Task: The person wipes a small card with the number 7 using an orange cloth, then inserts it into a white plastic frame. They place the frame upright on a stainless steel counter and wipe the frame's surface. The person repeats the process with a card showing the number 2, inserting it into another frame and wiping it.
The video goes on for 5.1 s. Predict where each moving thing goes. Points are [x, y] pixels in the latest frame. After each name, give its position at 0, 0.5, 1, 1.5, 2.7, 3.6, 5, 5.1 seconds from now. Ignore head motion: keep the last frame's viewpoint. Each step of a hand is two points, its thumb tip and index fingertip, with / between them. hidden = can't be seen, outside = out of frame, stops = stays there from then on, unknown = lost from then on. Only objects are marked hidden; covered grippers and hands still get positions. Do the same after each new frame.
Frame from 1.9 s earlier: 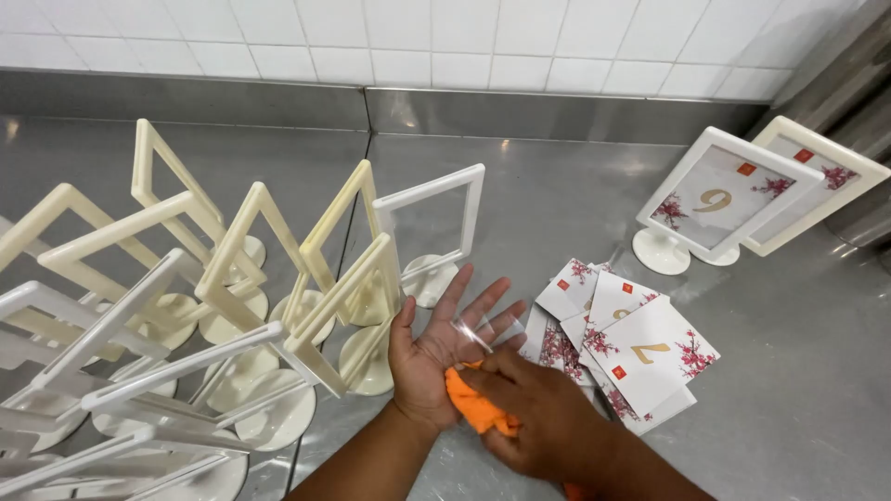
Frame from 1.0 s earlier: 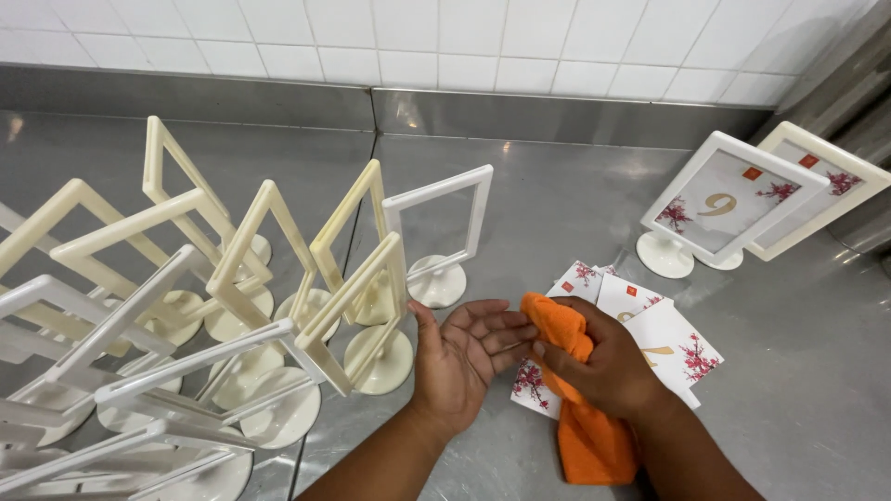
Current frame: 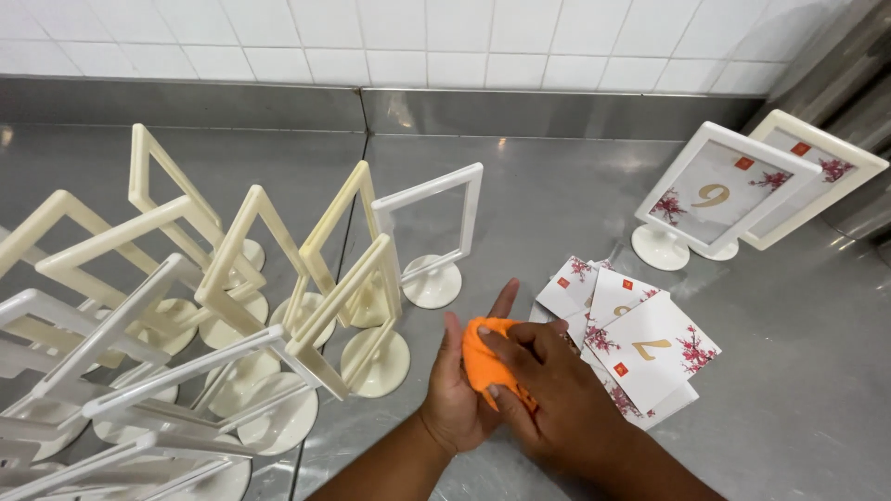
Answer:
orange cloth: [491, 365] [500, 356] [494, 364] [495, 354] [505, 350] [483, 361] [656, 433] [629, 434]
clear plastic sheet: [487, 362] [487, 369] [484, 367] [482, 368] [481, 362] [472, 356] [481, 344] [481, 345]
left hand: [450, 318]/[519, 286] [472, 313]/[533, 292] [456, 307]/[522, 285] [459, 306]/[522, 286] [450, 305]/[510, 281] [436, 298]/[497, 273] [429, 293]/[512, 277] [430, 292]/[516, 279]
right hand: [500, 387]/[492, 332] [487, 386]/[493, 325] [498, 382]/[483, 340] [511, 365]/[494, 330] [510, 378]/[502, 332] [486, 399]/[473, 340] [640, 402]/[611, 375] [622, 363]/[611, 348]

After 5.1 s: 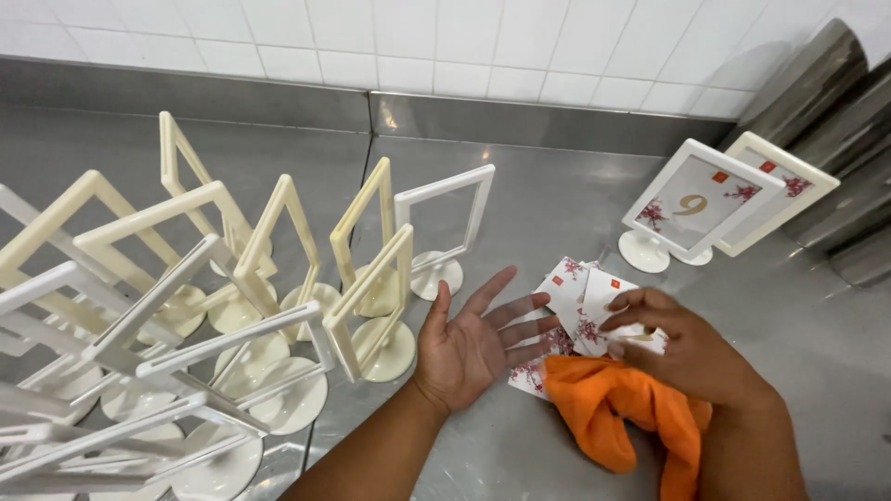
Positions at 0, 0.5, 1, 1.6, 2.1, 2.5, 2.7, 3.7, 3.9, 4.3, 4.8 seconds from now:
clear plastic sheet: [487, 330] [538, 341] [618, 303] [631, 301] [646, 298] [651, 291] [648, 292] [625, 298] [620, 292] [587, 301] [541, 327]
cream plastic frame stand: [372, 303] [372, 303] [372, 303] [404, 300] [503, 382] [510, 393] [497, 383] [498, 376] stops
left hand: [442, 280]/[518, 271] [495, 310]/[551, 330] [512, 340]/[479, 319] [341, 313]/[378, 301] [458, 367]/[508, 327] [503, 387]/[444, 289] [481, 404]/[462, 332] [483, 409]/[484, 389] stops
right hand: [612, 350]/[601, 338] [575, 316]/[566, 319] [672, 275]/[665, 278] [683, 275]/[671, 279] [695, 278]/[686, 279] [710, 272]/[701, 272] [700, 271]/[700, 270] [704, 291]/[708, 278] [699, 294]/[705, 280] [676, 291]/[674, 285] [616, 311]/[590, 307]

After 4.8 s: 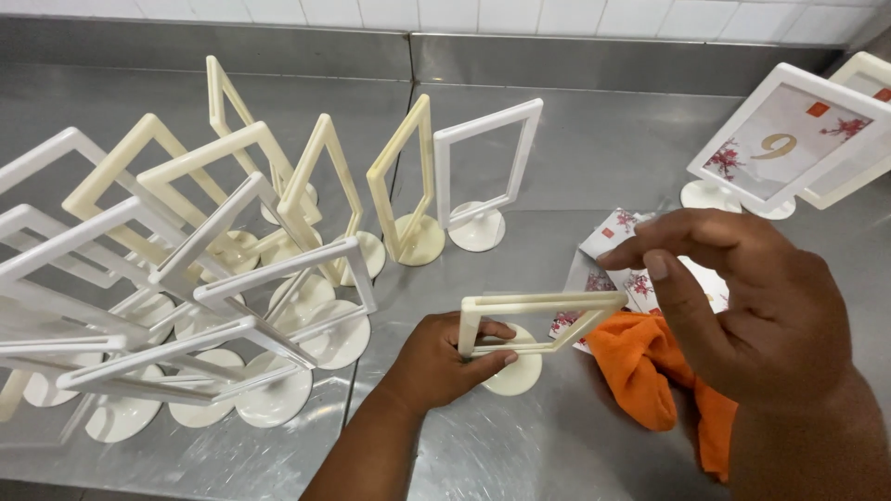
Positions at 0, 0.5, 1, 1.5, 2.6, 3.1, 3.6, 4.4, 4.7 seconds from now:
orange cloth: [646, 367] [646, 367] [646, 367] [646, 367] [646, 367] [646, 367] [727, 423] [748, 375] [761, 367]
clear plastic sheet: [571, 257] [537, 281] [534, 292] stops
cream plastic frame stand: [535, 326] [533, 324] [533, 325] [503, 316] [486, 298] [501, 290] stops
number 7 card: [696, 289] [696, 289] [696, 289] [700, 290] [716, 252] [767, 229] [608, 332] [598, 341] [596, 340]
left hand: [512, 356]/[514, 340] [511, 357]/[513, 336] [513, 357]/[515, 340] [493, 345]/[489, 336] [482, 332]/[479, 326] [524, 448]/[475, 411] [620, 334]/[646, 317] [596, 355]/[649, 317] [594, 347]/[644, 313]
right hand: [661, 249]/[631, 246] [617, 272]/[609, 222] [596, 323]/[578, 268] [684, 292]/[691, 271] [787, 245]/[776, 242] [777, 279]/[762, 222] [681, 403]/[681, 364] [727, 356]/[696, 335] [786, 356]/[694, 304]

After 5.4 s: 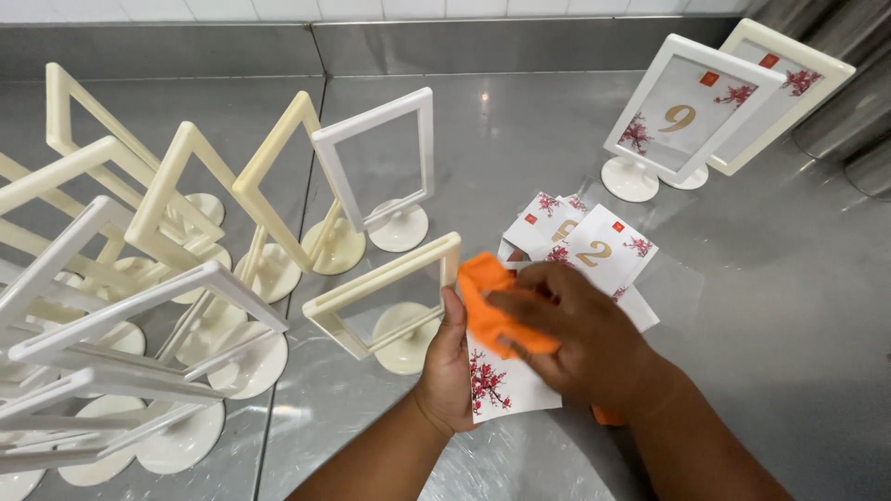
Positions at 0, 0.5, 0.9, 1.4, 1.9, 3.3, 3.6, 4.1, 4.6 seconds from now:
orange cloth: [501, 309] [519, 301] [494, 331] [522, 339] [562, 293] [573, 338] [603, 320] [506, 304] [480, 321]
number 7 card: [510, 355] [513, 349] [504, 338] [503, 331] [508, 326] [516, 343] [536, 355] [508, 360] [499, 353]
left hand: [448, 290]/[533, 270] [459, 288]/[539, 279] [454, 277]/[558, 277] [449, 282]/[539, 272] [448, 280]/[523, 268] [533, 326]/[503, 280] [525, 330]/[526, 295] [440, 294]/[531, 271] [439, 276]/[508, 248]
right hand: [509, 337]/[496, 300] [526, 333]/[510, 295] [507, 369]/[486, 338] [537, 370]/[515, 338] [550, 318]/[552, 280] [541, 320]/[536, 283] [564, 283]/[560, 276] [494, 336]/[502, 279] [490, 341]/[472, 321]

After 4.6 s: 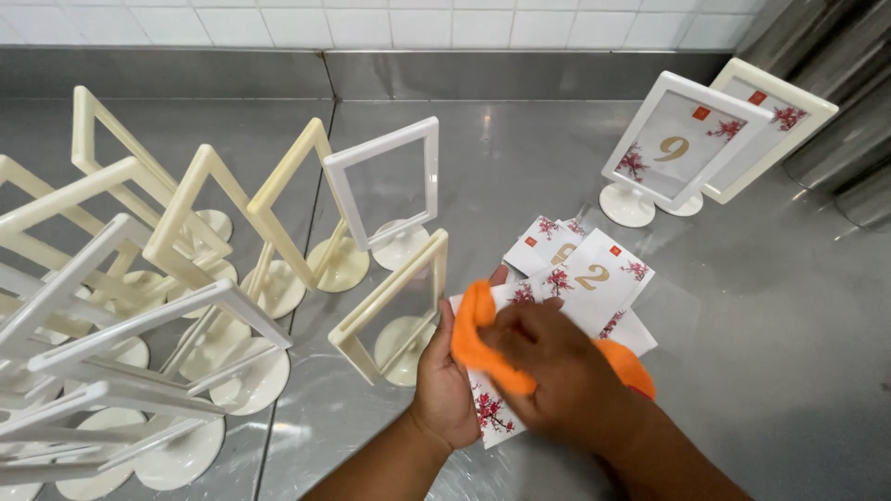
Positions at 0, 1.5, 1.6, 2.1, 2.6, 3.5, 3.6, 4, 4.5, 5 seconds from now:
orange cloth: [483, 341] [536, 326] [540, 321] [485, 348] [505, 376] [615, 386] stops
cream plastic frame stand: [397, 309] [397, 309] [397, 309] [397, 309] [397, 309] [397, 309] [397, 309] [397, 309] [412, 312] [418, 306]
number 7 card: [501, 373] [506, 358] [517, 365] [502, 376] [494, 358] [609, 256] [622, 242] [637, 233] [640, 216] [516, 151]
left hand: [444, 296]/[511, 270] [448, 298]/[521, 276] [463, 304]/[544, 299] [459, 297]/[533, 284] [465, 305]/[518, 275] [532, 368]/[491, 298] [527, 387]/[528, 362] [339, 350]/[321, 258] [334, 334]/[415, 272] [347, 325]/[420, 277]
right hand: [492, 361]/[475, 340] [548, 339]/[554, 322] [535, 317]/[558, 312] [497, 374]/[477, 343] [530, 389]/[509, 386] [653, 257]/[645, 229] [668, 249]/[666, 221] [686, 242]/[689, 211] [694, 232]/[713, 167] [569, 164]/[581, 112]

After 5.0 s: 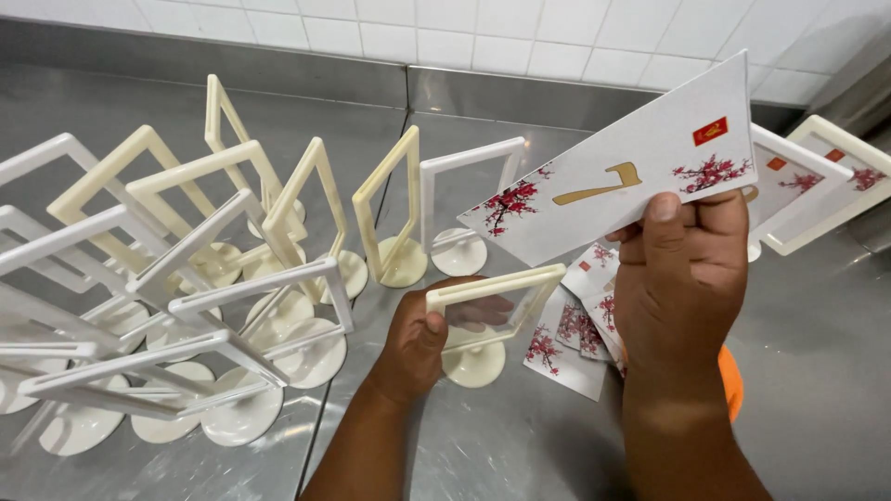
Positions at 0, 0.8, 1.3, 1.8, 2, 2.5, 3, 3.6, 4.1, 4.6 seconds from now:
number 7 card: [613, 181] [587, 203] [549, 229] [536, 242] [509, 262] [496, 314] [494, 313] [492, 314] stops
number 2 card: [601, 302] [601, 302] [601, 302] [601, 302] [601, 302] [601, 302] [601, 302] [601, 302] [601, 302] [661, 313]
left hand: [435, 318]/[493, 285] [443, 320]/[505, 309] [434, 322]/[511, 322] [437, 321]/[510, 320] [436, 319]/[514, 300] [435, 316]/[501, 289] [443, 315]/[501, 295] [481, 320]/[484, 302] [454, 314]/[409, 250] [615, 435]/[630, 421]
right hand: [667, 198]/[679, 153] [644, 205]/[641, 194] [616, 219]/[615, 203] [605, 216]/[598, 169] [572, 236]/[557, 181] [567, 282]/[539, 270] [563, 307]/[529, 277] [648, 298]/[649, 254] [668, 347]/[680, 298] [672, 314]/[699, 291]

